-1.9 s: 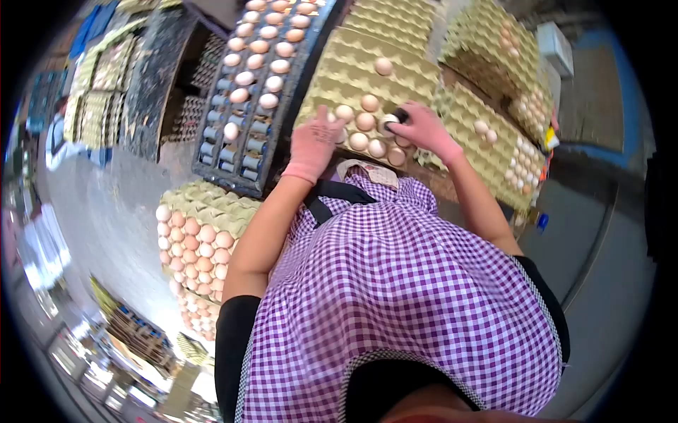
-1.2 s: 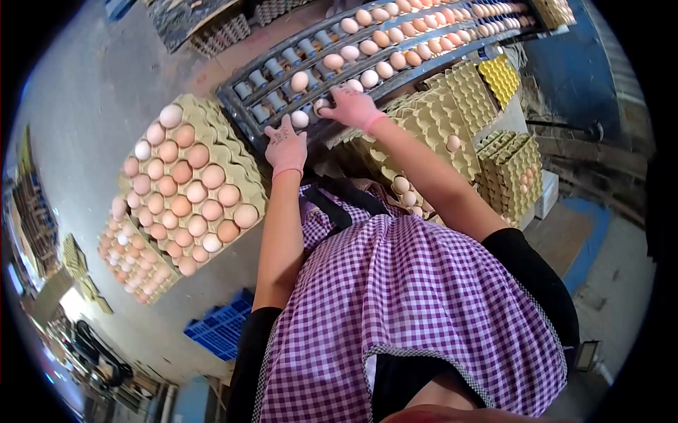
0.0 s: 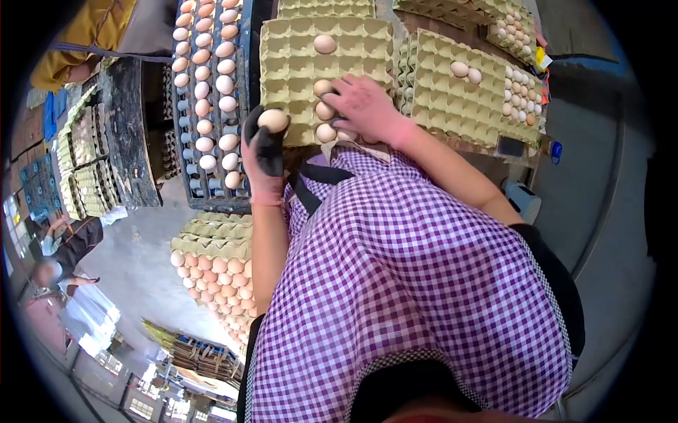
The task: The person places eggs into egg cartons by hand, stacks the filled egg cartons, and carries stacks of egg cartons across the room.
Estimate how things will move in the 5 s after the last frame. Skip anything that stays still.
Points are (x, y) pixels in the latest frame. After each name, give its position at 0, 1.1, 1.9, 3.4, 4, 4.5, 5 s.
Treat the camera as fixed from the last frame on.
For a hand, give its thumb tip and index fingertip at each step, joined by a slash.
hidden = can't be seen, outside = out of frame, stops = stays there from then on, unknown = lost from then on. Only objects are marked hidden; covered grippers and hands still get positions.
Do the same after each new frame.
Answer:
light brown egg: (324, 43) (324, 43) (287, 146) (243, 176) hidden hidden hidden
light brown egg: (325, 109) (318, 122) hidden hidden hidden hidden hidden
pale egg: (326, 132) (345, 132) (269, 163) hidden hidden hidden hidden
light brown egg: (372, 114) (372, 114) (367, 111) (237, 159) hidden hidden hidden
left hand: (264, 128)/(260, 107) (344, 144)/(335, 120) (281, 156)/(275, 145) (239, 187)/(225, 191) (214, 188)/(198, 195) (203, 174)/(191, 182) (222, 151)/(207, 157)
right hand: (333, 115)/(327, 96) (385, 110)/(391, 88) (379, 138)/(364, 123) (240, 168)/(218, 155) (211, 174)/(200, 174) (210, 92)/(199, 84) (370, 62)/(363, 48)

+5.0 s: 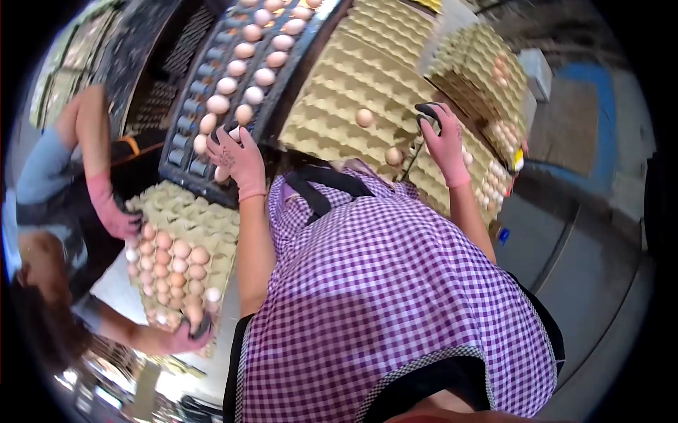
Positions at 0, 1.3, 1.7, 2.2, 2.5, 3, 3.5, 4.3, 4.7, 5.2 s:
pulp egg tray: (352, 114) (352, 114) (358, 110) (347, 108) (392, 115) (530, 67) (396, 27) (391, 40) stops
brown egg: (364, 117) (482, 215) (496, 177) hidden hidden hidden hidden hidden hidden hidden
light brown egg: (394, 157) (483, 234) hidden hidden hidden hidden hidden hidden hidden hidden
white egg: hidden hidden hidden hidden hidden (285, 136) (285, 136) (285, 136) (280, 133) (320, 128)
pale pink egg: hidden hidden hidden hidden hidden (338, 80) (338, 80) (338, 80) (386, 105) (439, 139)
left hand: (241, 130)/(222, 128) (466, 183)/(477, 156) (407, 142)/(401, 113) (335, 123)/(299, 100) (360, 143)/(334, 118) (366, 177)/(354, 154) (349, 243)/(332, 233) (308, 145)/(273, 132) (281, 142)/(268, 125) (323, 100)/(328, 98)
right hand: (421, 121)/(421, 107) (494, 225)/(487, 214) (497, 181)/(500, 182) (476, 193)/(484, 176) (400, 220)/(416, 182) (513, 119)/(529, 97) (393, 60)/(392, 40) (416, 115)/(410, 100) (341, 83)/(343, 70) (448, 115)/(439, 110)

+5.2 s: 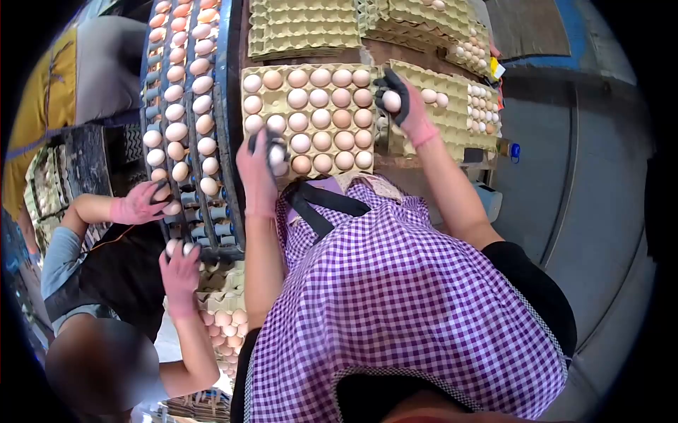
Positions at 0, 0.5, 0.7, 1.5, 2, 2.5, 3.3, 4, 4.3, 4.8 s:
white egg: (276, 155) (320, 78) (287, 105) (421, 115) hidden hidden hidden hidden hidden hidden
pale pink egg: (391, 100) (401, 105) (415, 113) (455, 141) hidden hidden hidden hidden hidden hidden
pale egg: (361, 77) (393, 83) (408, 94) (450, 131) (454, 107) hidden hidden hidden hidden hidden
left hand: (265, 132)/(269, 125) (318, 83)/(314, 70) (291, 107)/(294, 90) (415, 123)/(414, 102) (426, 105)/(419, 84) (422, 138)/(421, 119) (346, 162)/(344, 144) (283, 155)/(279, 146) (280, 121)/(281, 110) (271, 134)/(269, 119)
right hand: (385, 76)/(376, 75) (402, 78)/(386, 69) (352, 84)/(345, 65) (450, 140)/(458, 131) (452, 114)/(459, 103) (447, 120)/(454, 107) (360, 136)/(360, 118) (361, 154)/(355, 145) (361, 154)/(355, 148) (368, 162)/(363, 145)

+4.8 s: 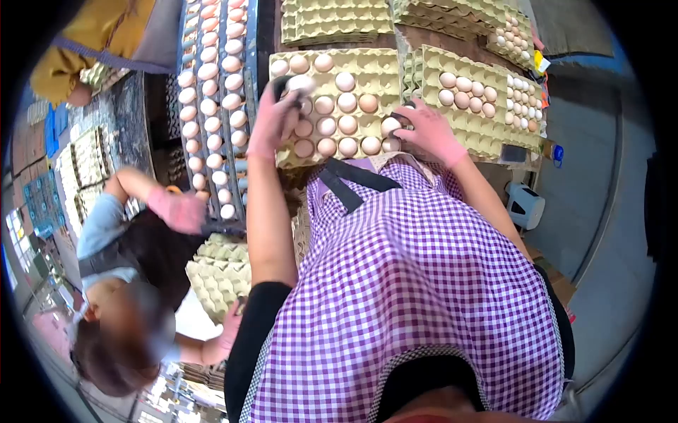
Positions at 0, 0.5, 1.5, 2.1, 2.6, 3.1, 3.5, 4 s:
brown egg: (368, 103) (368, 103) (368, 103) (368, 103) (377, 91) hidden hidden hidden
pale pink egg: (345, 81) (345, 81) (345, 81) (345, 81) (345, 81) (365, 74) hidden hidden
left hand: (299, 91)/(299, 77) (322, 67)/(321, 46) (435, 92)/(431, 78) (362, 125)/(356, 106) (296, 93)/(292, 75) (333, 105)/(327, 90) (317, 139)/(308, 125) (319, 136)/(312, 126)
right hand: (401, 131)/(397, 113) (449, 141)/(445, 127) (489, 120)/(500, 109) (450, 108)/(450, 91) (387, 88)/(379, 75) (373, 74)/(368, 62) (331, 67)/(326, 50) (325, 68)/(321, 47)

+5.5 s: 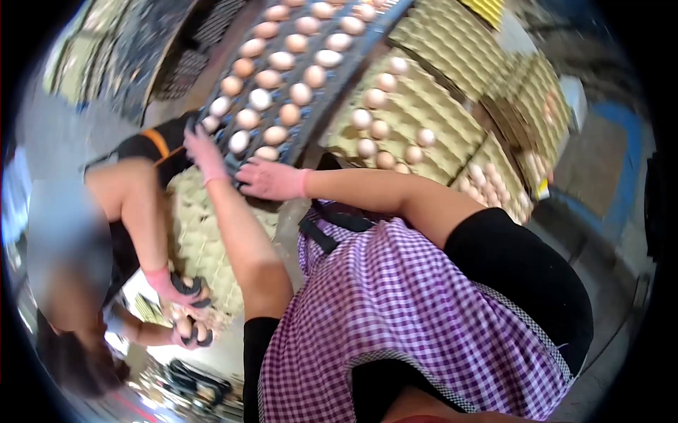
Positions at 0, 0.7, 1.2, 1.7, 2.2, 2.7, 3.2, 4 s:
pale pink egg: (361, 118) (364, 115) (367, 112) (344, 165) (398, 162) hidden hidden hidden
pale pink egg: (374, 98) hidden hidden (348, 200) (389, 194) (473, 234) hidden hidden
light brown egg: (386, 81) (386, 85) (387, 87) (447, 129) (445, 172) (475, 219) hidden hidden
pale pink egg: (397, 65) hidden hidden (450, 146) (448, 188) (477, 229) hidden hidden
left hand: (201, 126)/(190, 121) (389, 106)/(375, 85) (378, 117)/(360, 97) (351, 180)/(347, 151) (384, 157)/(409, 149) (479, 237)/(481, 228) (457, 218)/(471, 213) (373, 168)/(374, 149)
right hand: (255, 193)/(252, 188) (381, 82)/(376, 67) (387, 102)/(379, 75) (451, 133)/(446, 111) (456, 170)/(437, 154) (473, 233)/(479, 215) (474, 224)/(482, 217) (433, 191)/(433, 180)

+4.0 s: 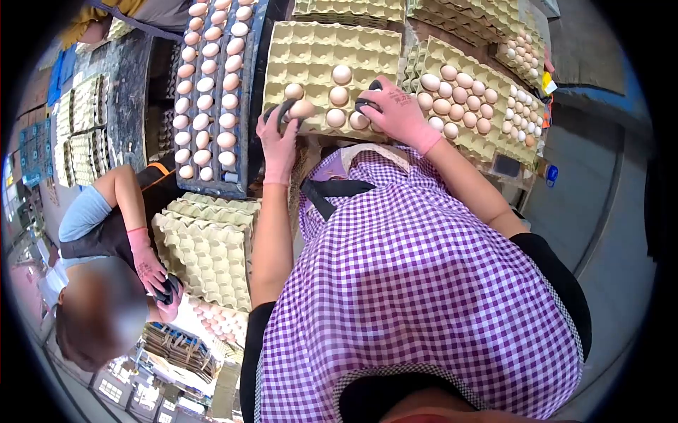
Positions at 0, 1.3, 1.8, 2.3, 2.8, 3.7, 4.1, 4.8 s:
pale pink egg: (341, 74) (341, 74) (341, 74) (341, 74) (338, 80) (315, 82) hidden hidden
light brown egg: (359, 119) (424, 116) (486, 146) hidden hidden hidden hidden hidden
light brown egg: (336, 117) (370, 107) (484, 127) (469, 118) hidden hidden hidden hidden
brown egg: (301, 109) (349, 119) hidden hidden hidden hidden hidden hidden
light brown egg: (293, 92) (293, 92) (293, 92) (293, 92) (293, 92) (283, 103) hidden hidden
pale egg: (296, 113) (296, 113) (296, 113) (296, 113) (290, 119) (243, 166) (226, 186) hidden
left hand: (297, 121)/(290, 105) (369, 114)/(369, 98) (485, 132)/(482, 117) (469, 125)/(467, 110) (298, 128)/(279, 111) (279, 111)/(277, 106) (228, 187)/(217, 188) (172, 173)/(170, 175)
right hand: (363, 111)/(362, 102) (439, 124)/(426, 109) (486, 155)/(496, 147) (488, 149)/(493, 142) (343, 87)/(343, 69) (319, 85)/(317, 78) (223, 172)/(215, 163) (171, 169)/(166, 167)

